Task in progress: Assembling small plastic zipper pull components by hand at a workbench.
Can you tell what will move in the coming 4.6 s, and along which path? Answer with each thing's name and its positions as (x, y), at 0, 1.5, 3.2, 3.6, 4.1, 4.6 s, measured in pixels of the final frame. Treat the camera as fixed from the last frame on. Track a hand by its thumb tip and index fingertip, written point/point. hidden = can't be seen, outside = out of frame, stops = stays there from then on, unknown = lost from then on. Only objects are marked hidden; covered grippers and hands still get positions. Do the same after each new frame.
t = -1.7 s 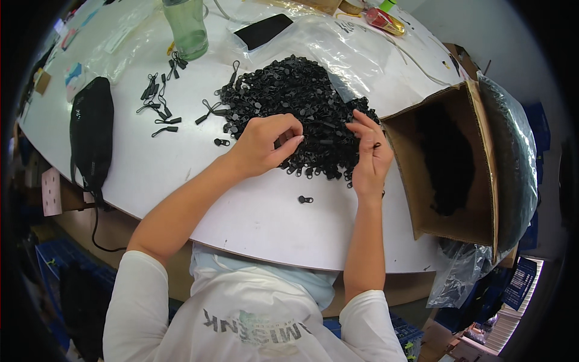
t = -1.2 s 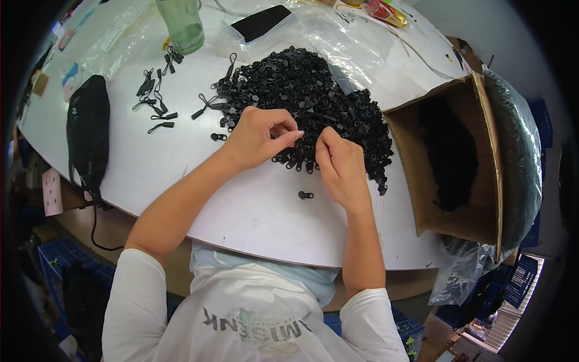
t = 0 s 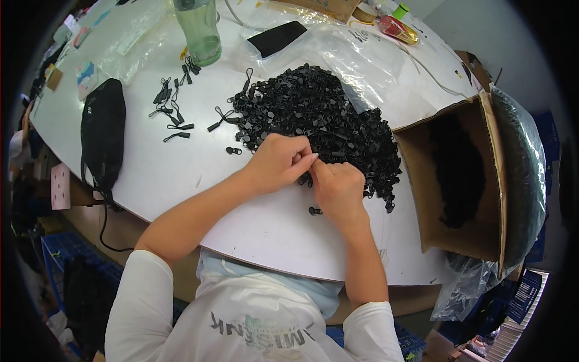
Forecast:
black cord zipper pull: hidden (314, 166) (308, 168) (309, 164) (313, 166) (311, 151)
left hand: (313, 157)/(302, 160) (299, 163)/(310, 155) (306, 159)/(308, 155) (303, 155)/(306, 152) (309, 155)/(309, 152) (305, 139)/(288, 140)
right hand: (311, 167)/(314, 163) (312, 169)/(315, 165) (301, 171)/(310, 175) (306, 171)/(316, 180) (312, 173)/(320, 177) (311, 167)/(324, 173)

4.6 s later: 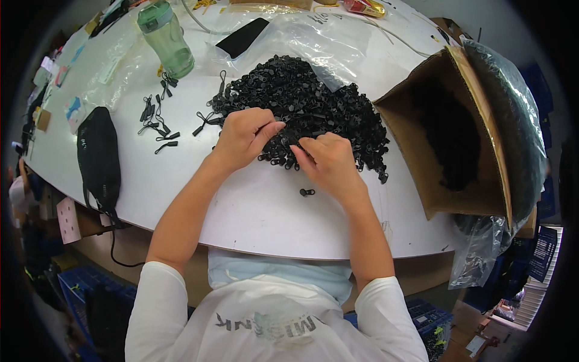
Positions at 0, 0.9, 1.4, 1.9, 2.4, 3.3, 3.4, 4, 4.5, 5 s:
black zipper slider: (308, 192) (313, 193) (309, 182) (305, 171) (300, 158) (306, 160) (301, 157) (296, 161) (291, 164) hidden
black cord zipper pull: hidden hidden hidden hidden hidden (304, 190) (305, 189) (297, 184) (298, 189) (286, 160)
left hand: (283, 127)/(268, 131) (305, 204)/(300, 183) (293, 194)/(294, 185) (292, 196)/(291, 188) (299, 164)/(294, 162) (301, 161)/(292, 162) (300, 158)/(291, 160) (296, 156)/(290, 162) (289, 157)/(283, 175) (285, 146)/(289, 152)
right hand: (295, 153)/(308, 156) (320, 148)/(327, 129) (319, 119)/(322, 112) (324, 104)/(327, 109) (352, 131)/(346, 143) (312, 175)/(312, 174) (310, 172)/(311, 171) (300, 169)/(304, 169) (289, 171)/(297, 168) (283, 173)/(294, 170)

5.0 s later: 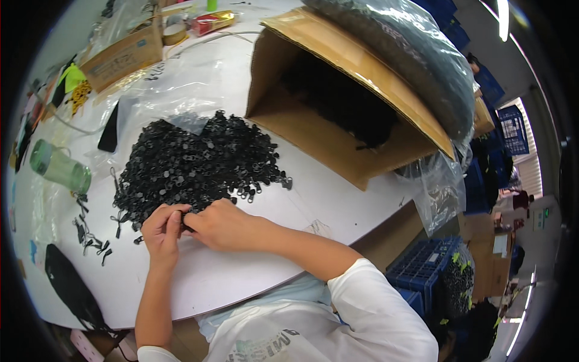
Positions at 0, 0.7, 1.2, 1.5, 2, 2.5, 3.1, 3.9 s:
black zipper slider: hidden hidden hidden hidden (192, 220) (196, 223) (199, 221) (204, 219)
black cord zipper pull: (185, 223) (181, 218) (174, 222) (172, 225) (194, 215) (197, 216) (200, 215) (204, 214)
left hand: (177, 212)/(185, 214) (164, 207)/(169, 207) (152, 212)/(159, 216) (153, 207)/(160, 212) (181, 209)/(190, 205) (186, 210)/(196, 211) (200, 208)/(198, 198) (198, 218)/(200, 206)
right hand: (190, 234)/(197, 227) (189, 235)/(198, 223) (180, 242)/(184, 229) (173, 242)/(170, 214) (193, 215)/(195, 222) (197, 211)/(200, 211) (208, 209)/(212, 204) (207, 216)/(211, 209)

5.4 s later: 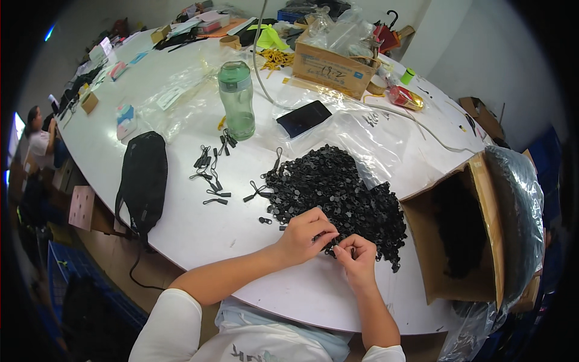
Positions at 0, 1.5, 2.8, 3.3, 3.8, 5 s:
black cord zipper pull: (339, 246) (360, 292) (359, 293) (360, 288) (366, 280) (346, 255)
left hand: (333, 235)/(334, 231) (287, 118)/(281, 111) (280, 123)/(277, 122) (289, 105)/(286, 103) (348, 253)/(338, 249) (342, 236)/(336, 239)
right hand: (333, 248)/(339, 251) (358, 297)/(363, 298) (357, 296)/(362, 297) (357, 291)/(363, 292) (361, 283)/(368, 285) (343, 267)/(354, 270)

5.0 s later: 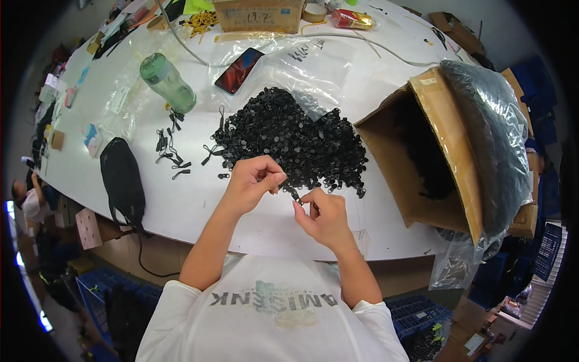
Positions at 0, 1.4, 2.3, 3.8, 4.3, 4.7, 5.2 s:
black zipper slider: (299, 201) hidden hidden hidden hidden (302, 220) hidden
black cord zipper pull: (293, 193) hidden hidden (303, 212) (310, 220) (305, 223) (307, 205)
left hand: (283, 177)/(280, 180) (232, 186)/(227, 186) (276, 187)/(270, 187) (297, 192)/(299, 194) (299, 211)/(304, 207) (291, 220)/(297, 215) (301, 200)/(304, 193)
right hand: (296, 204)/(305, 206) (313, 219)/(304, 219) (285, 197)/(287, 196) (296, 212)/(299, 208) (301, 217)/(303, 212) (300, 223)/(304, 224) (300, 206)/(307, 211)

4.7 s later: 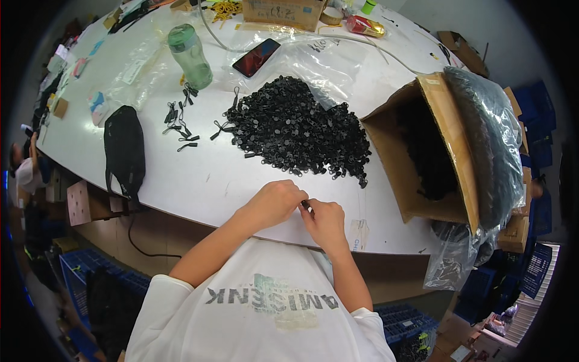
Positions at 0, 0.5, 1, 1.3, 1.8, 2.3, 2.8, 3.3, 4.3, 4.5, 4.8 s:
black zipper slider: (305, 204) hidden hidden hidden hidden (294, 211) hidden hidden hidden hidden hidden
black cord zipper pull: (308, 207) (312, 188) (320, 195) (316, 190) (317, 209) (288, 203) hidden hidden hidden hidden hidden
pair of black cord zipper pulls: (221, 129) (221, 129) (221, 129) (221, 129) (221, 129) (221, 129) (221, 129) (226, 142) (280, 191) stops
black cord zipper pull: (251, 155) (251, 155) (251, 155) (251, 155) (251, 155) (251, 155) (251, 155) (268, 171) (310, 208) (313, 205) (317, 215)
left hand: (294, 203)/(301, 199) (307, 182)/(311, 175) (314, 198)/(316, 191) (313, 182)/(312, 180) (307, 201)/(304, 199) (284, 194)/(272, 197) (216, 139)/(210, 121) (220, 148)/(217, 144) (263, 166)/(255, 161) (266, 166)/(258, 160) (258, 165)/(253, 163)
right hand: (303, 207)/(307, 209) (304, 190)/(311, 196) (308, 193)/(315, 196) (312, 191)/(309, 196) (310, 204)/(311, 204) (294, 215)/(299, 214) (373, 167)/(373, 156) (253, 169)/(252, 156) (313, 211)/(309, 201) (314, 207)/(310, 203) (311, 213)/(311, 215)

